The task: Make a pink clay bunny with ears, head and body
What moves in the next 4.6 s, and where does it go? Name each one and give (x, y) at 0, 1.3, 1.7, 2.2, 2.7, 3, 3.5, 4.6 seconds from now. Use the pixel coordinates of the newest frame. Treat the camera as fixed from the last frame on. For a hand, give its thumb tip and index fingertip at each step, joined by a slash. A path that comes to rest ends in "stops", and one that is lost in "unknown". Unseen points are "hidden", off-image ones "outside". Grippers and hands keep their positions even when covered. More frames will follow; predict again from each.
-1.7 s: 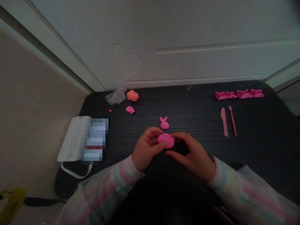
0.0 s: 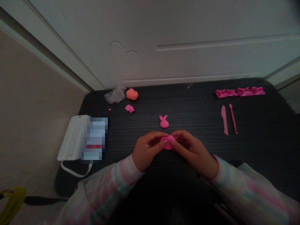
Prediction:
right hand: (170, 144)/(168, 139) (171, 143)/(169, 139) (170, 143)/(169, 139) (172, 142)/(171, 138) (173, 139)/(174, 136) (173, 139)/(174, 136) (173, 138)/(174, 135) (173, 146)/(169, 142)

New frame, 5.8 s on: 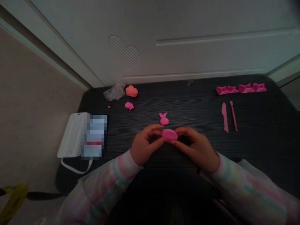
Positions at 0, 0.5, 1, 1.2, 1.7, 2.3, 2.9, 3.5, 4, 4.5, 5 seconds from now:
round pink clay bunny body: (170, 135) (166, 136) (166, 135) (166, 135) (165, 138) (167, 147) (168, 142) stops
pink clay bunny head with ears: (164, 120) (164, 120) (164, 120) (164, 120) (164, 120) (163, 127) stops
left hand: (166, 140)/(164, 128) (161, 134)/(160, 121) (159, 124)/(161, 111) (163, 122)/(164, 110) (167, 121)/(164, 115) (165, 129)/(165, 119) (163, 125)/(164, 122) (163, 125)/(162, 124) stops
right hand: (171, 143)/(172, 134) (170, 144)/(167, 137) (170, 142)/(167, 137) (169, 143)/(167, 138) (170, 146)/(166, 140) (173, 155)/(168, 150) (175, 149)/(170, 144) (174, 148)/(170, 144) (173, 149)/(171, 145) stops

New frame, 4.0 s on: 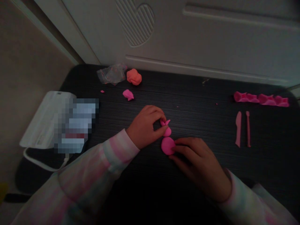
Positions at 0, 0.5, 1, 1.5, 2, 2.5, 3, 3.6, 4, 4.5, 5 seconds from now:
round pink clay bunny body: (168, 146) (168, 146) (168, 145) (168, 144) (168, 144) (179, 134) (184, 131) (190, 131) (184, 133) stops
pink clay bunny head with ears: (167, 129) (167, 129) (167, 129) (167, 129) (166, 129) (171, 120) (169, 120) (166, 119) (168, 120) stops
left hand: (168, 126)/(166, 123) (168, 126)/(165, 124) (167, 126)/(165, 125) (166, 124)/(166, 119) (154, 115)/(156, 118) (175, 124)/(172, 118) (175, 126)/(171, 118) (171, 122)/(166, 118) (173, 125)/(168, 121) (175, 127)/(171, 122) (177, 129)/(173, 124)
right hand: (174, 157)/(173, 151) (173, 155)/(172, 151) (173, 155)/(172, 150) (172, 155)/(172, 149) (163, 155)/(171, 138) (175, 142)/(179, 127) (177, 132)/(175, 128) (183, 132)/(181, 128) (178, 134)/(175, 130) stops

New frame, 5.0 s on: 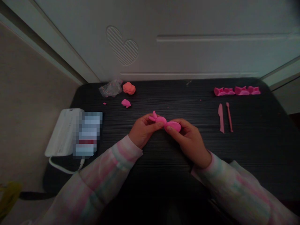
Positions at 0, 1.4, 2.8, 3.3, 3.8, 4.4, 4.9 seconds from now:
round pink clay bunny body: (173, 127) (173, 125) (171, 124) (171, 124) (170, 123) (165, 127) (165, 129)
pink clay bunny head with ears: (160, 120) (160, 119) (159, 119) (159, 119) (167, 111) (166, 116) (166, 116)
right hand: (167, 128)/(166, 126) (168, 126)/(167, 124) (166, 124)/(165, 123) (166, 124)/(165, 124) (170, 122)/(172, 121) (167, 126)/(166, 124) (168, 126)/(166, 126)

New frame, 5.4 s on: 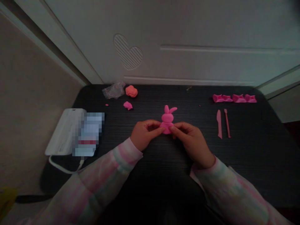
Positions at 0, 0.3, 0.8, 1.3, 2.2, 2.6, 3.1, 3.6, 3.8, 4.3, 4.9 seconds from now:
pink clay bunny head with ears: (167, 116) (166, 117) (163, 118) (156, 120) (166, 136) (165, 136) (166, 137) (167, 141) (167, 141) (169, 140) (166, 142)
left hand: (166, 130)/(166, 128) (168, 133)/(168, 132) (166, 130)/(166, 127) (166, 129)/(161, 118) (165, 128)/(163, 123) (167, 130)/(166, 128) (168, 131)/(165, 125) (168, 130)/(165, 129) (167, 128)/(165, 126) (169, 130)/(167, 125) (171, 136)/(169, 134)
right hand: (169, 129)/(168, 131) (168, 129)/(166, 128) (170, 128)/(167, 124) (166, 133)/(165, 118) (169, 128)/(168, 124) (168, 129)/(166, 132) (168, 129)/(166, 130) (168, 129)/(166, 130) (167, 129)/(166, 132) (171, 126)/(168, 127) (171, 127)/(168, 131)

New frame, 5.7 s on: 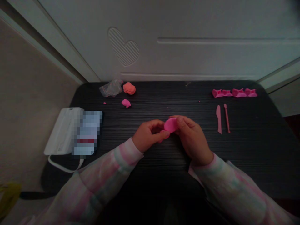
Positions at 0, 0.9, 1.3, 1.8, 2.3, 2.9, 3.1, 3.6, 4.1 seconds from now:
round pink clay bunny body: (171, 125) (172, 125) (172, 125) (171, 126) (167, 131) (167, 130) (168, 126) (167, 126) (169, 125)
pink clay bunny head with ears: (163, 136) (159, 120) (159, 121) (159, 121) (160, 120) (160, 120) (163, 116) (164, 114) (168, 112)
left hand: (171, 135)/(169, 131) (164, 124)/(159, 120) (164, 124)/(161, 120) (164, 124)/(160, 121) (163, 124)/(158, 113) (163, 124)/(157, 112) (165, 124)/(159, 114) (166, 125)/(164, 124) (168, 127)/(167, 128)
right hand: (175, 119)/(168, 120) (166, 126)/(165, 126) (165, 126)/(165, 126) (165, 126)/(164, 126) (166, 126)/(164, 127) (164, 127)/(163, 128) (167, 124)/(164, 124) (168, 125)/(165, 123) (169, 123)/(167, 121)

